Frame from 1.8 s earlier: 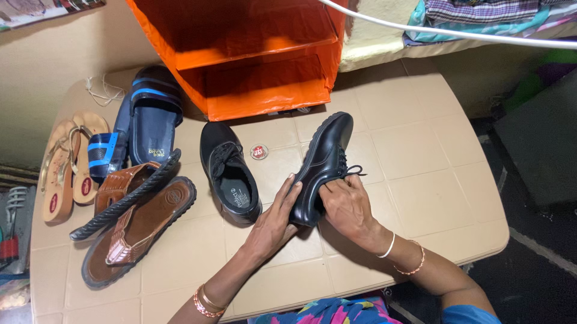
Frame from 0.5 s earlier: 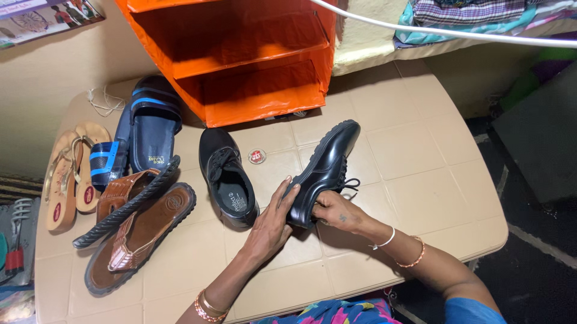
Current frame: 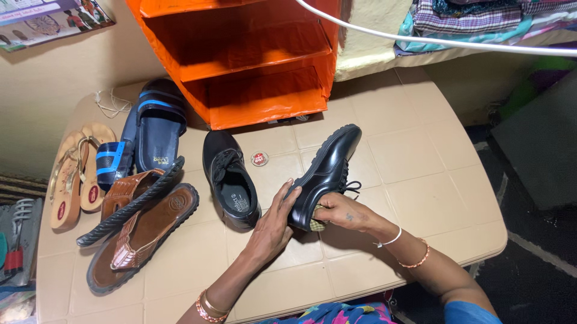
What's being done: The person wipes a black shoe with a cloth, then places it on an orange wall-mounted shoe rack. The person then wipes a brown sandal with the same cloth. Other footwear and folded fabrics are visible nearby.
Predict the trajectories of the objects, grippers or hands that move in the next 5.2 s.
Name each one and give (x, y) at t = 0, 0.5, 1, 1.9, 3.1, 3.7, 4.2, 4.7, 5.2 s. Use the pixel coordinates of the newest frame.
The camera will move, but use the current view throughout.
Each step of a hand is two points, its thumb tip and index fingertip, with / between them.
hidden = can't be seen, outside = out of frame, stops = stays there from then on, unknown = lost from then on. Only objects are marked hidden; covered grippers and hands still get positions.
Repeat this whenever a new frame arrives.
black lace-up shoe: (325, 174) (310, 167) (312, 169) (302, 171) (301, 172) (299, 169) (299, 168) (299, 167) (299, 173)
yellow checked cloth: (316, 223) (310, 201) (294, 206) (328, 163) (338, 157) (333, 162) (332, 163) (330, 163) (340, 173)
left hand: (286, 231)/(298, 187) (294, 225)/(280, 178) (302, 226)/(285, 180) (302, 217)/(278, 181) (298, 212)/(276, 177) (298, 213)/(276, 178) (297, 213)/(275, 176) (293, 214)/(274, 182) (360, 131)/(378, 107)
right hand: (316, 215)/(316, 223) (322, 198)/(317, 202) (306, 215)/(300, 205) (337, 159)/(337, 150) (350, 150)/(355, 132) (335, 159)/(345, 132) (334, 161)/(339, 139) (336, 159)/(339, 138) (465, 32)/(457, 22)

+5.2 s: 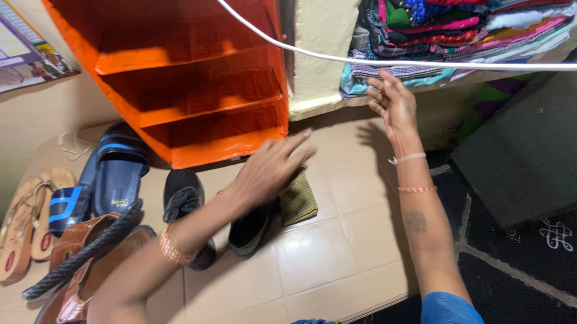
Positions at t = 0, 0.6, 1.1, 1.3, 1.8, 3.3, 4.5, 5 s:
blue patterned fabric: hidden hidden hidden (405, 65) (418, 118) (317, 291) (197, 317) (219, 309)
left hand: (298, 170)/(310, 148) (432, 56)/(471, 33) (429, 35)/(457, 4) (432, 26)/outside (422, 37)/(441, 6) outside/(295, 316) outside outside/(93, 320)
right hand: (387, 82)/(381, 74) (392, 61)/(375, 64) (384, 61)/(375, 67) (391, 67)/(385, 79) (457, 140)/(448, 157) (222, 187)/(212, 192) (241, 318)/(240, 286) (293, 283)/(289, 273)

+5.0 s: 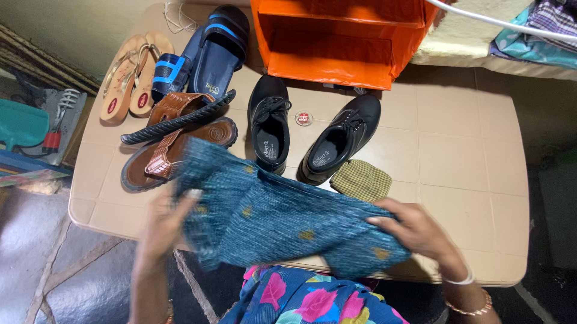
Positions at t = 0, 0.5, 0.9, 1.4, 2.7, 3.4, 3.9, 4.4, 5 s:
black lace-up shoe: (341, 139) (341, 139) (341, 139) (341, 139) (346, 135) (345, 141) (345, 146) (350, 148) (351, 147)
yellow checked cloth: (361, 181) (361, 181) (361, 181) (361, 181) (364, 181) (376, 93) (375, 91) (385, 89) (378, 99)
blue patterned fabric: (284, 216) (316, 215) (296, 222) (306, 228) (314, 234) stops
left hand: (197, 194)/(201, 183) (198, 191)/(200, 185) (177, 193)/(170, 198) (200, 213)/(200, 193) (340, 134)/(338, 109) (335, 143)/(338, 120) (336, 145)/(340, 122) (338, 142)/(341, 119) (356, 136)/(357, 141)
right hand: (373, 222)/(370, 212) (425, 190)/(427, 180) (423, 245)/(415, 236) (419, 236)/(422, 232) (360, 173)/(368, 162) (370, 122)/(374, 102) (372, 119)/(367, 104) (381, 116)/(378, 101) (366, 126)/(359, 111)

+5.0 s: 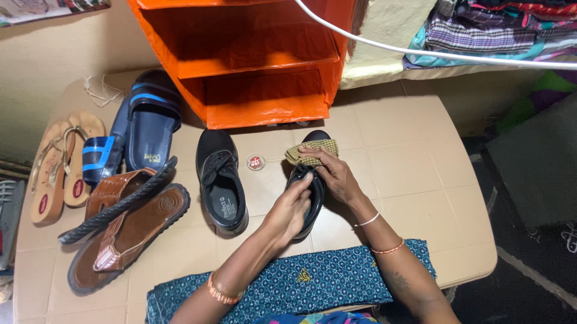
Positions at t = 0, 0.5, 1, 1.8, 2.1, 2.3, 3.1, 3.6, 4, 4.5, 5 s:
black lace-up shoe: (309, 183) (310, 182) (296, 152) (289, 123) (283, 147) (291, 143) (290, 153) (287, 144) (290, 142) (286, 151) (304, 128)
yellow checked cloth: (312, 151) (311, 155) (285, 119) (282, 147) (317, 124) (310, 132) (306, 157) (335, 122) (336, 119) (327, 124) (311, 151)
left hand: (307, 179)/(311, 180) (295, 165)/(314, 159) (280, 126)/(297, 114) (236, 141)/(269, 129) (252, 143)/(283, 150) (288, 155)/(293, 174) (312, 189)/(314, 176) (299, 173)/(295, 183) (284, 167)/(291, 152) (283, 160)/(292, 145) (269, 146)/(294, 141)
right hand: (315, 165)/(304, 153) (315, 170)/(306, 157) (299, 132)/(287, 117) (301, 166)/(274, 157) (328, 143)/(303, 128) (335, 143)/(310, 125) (317, 176)/(304, 159) (337, 138)/(338, 120) (322, 146)/(330, 118) (320, 137)/(317, 123) (286, 173)/(293, 138)

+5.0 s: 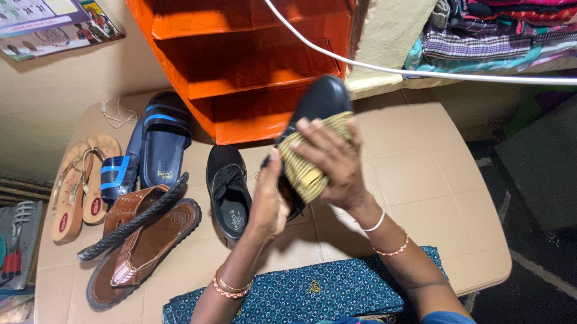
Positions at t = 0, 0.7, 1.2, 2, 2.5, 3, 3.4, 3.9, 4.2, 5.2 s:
black lace-up shoe: (307, 135) (220, 116) (308, 139) (294, 133) (290, 130) (301, 132) (301, 146) (295, 156) (293, 153) (284, 157)
yellow checked cloth: (313, 157) (262, 200) (328, 163) (305, 179) (285, 183) (294, 174) (337, 146) (329, 163) (306, 189) (356, 133)
left hand: (273, 153)/(296, 148) (177, 142)/(211, 121) (296, 174)/(308, 160) (273, 157)/(287, 149) (244, 152)/(279, 146) (246, 161)/(287, 156) (310, 185)/(303, 179) (306, 200)/(305, 186) (302, 204)/(310, 186) (287, 179)/(289, 163)
right hand: (289, 178)/(294, 146) (262, 219)/(253, 192) (317, 160)/(331, 140) (292, 172)/(298, 150) (280, 192)/(271, 181) (288, 203)/(275, 184) (338, 155)/(323, 143) (316, 179)/(317, 164) (301, 204)/(300, 187) (358, 139)/(353, 119)

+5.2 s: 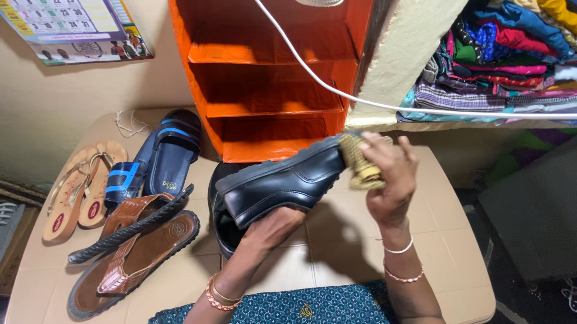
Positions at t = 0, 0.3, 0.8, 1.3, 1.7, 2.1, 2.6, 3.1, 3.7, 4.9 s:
black lace-up shoe: (293, 178) (301, 183) (287, 178) (296, 177) (300, 174) (299, 183) (301, 181) (302, 176) (300, 179) (304, 181)
yellow checked cloth: (364, 160) (310, 196) (338, 174) (323, 191) (310, 203) (360, 171) (310, 198) (323, 187) (348, 166) (348, 166)
left hand: (294, 198)/(297, 184) (307, 203)/(312, 191) (288, 208)/(294, 199) (294, 219)/(296, 215) (298, 215)/(301, 202) (300, 207)/(308, 196) (303, 213)/(307, 206) (295, 211)/(297, 196) (308, 204)/(303, 203) (310, 208)/(305, 205)
right hand: (365, 166)/(362, 148) (301, 212)/(287, 192) (329, 180)/(322, 168) (316, 201)/(308, 189) (304, 215)/(295, 205) (355, 178)/(348, 159) (302, 211)/(297, 191) (315, 211)/(303, 186) (336, 186)/(327, 159) (350, 169)/(330, 153)

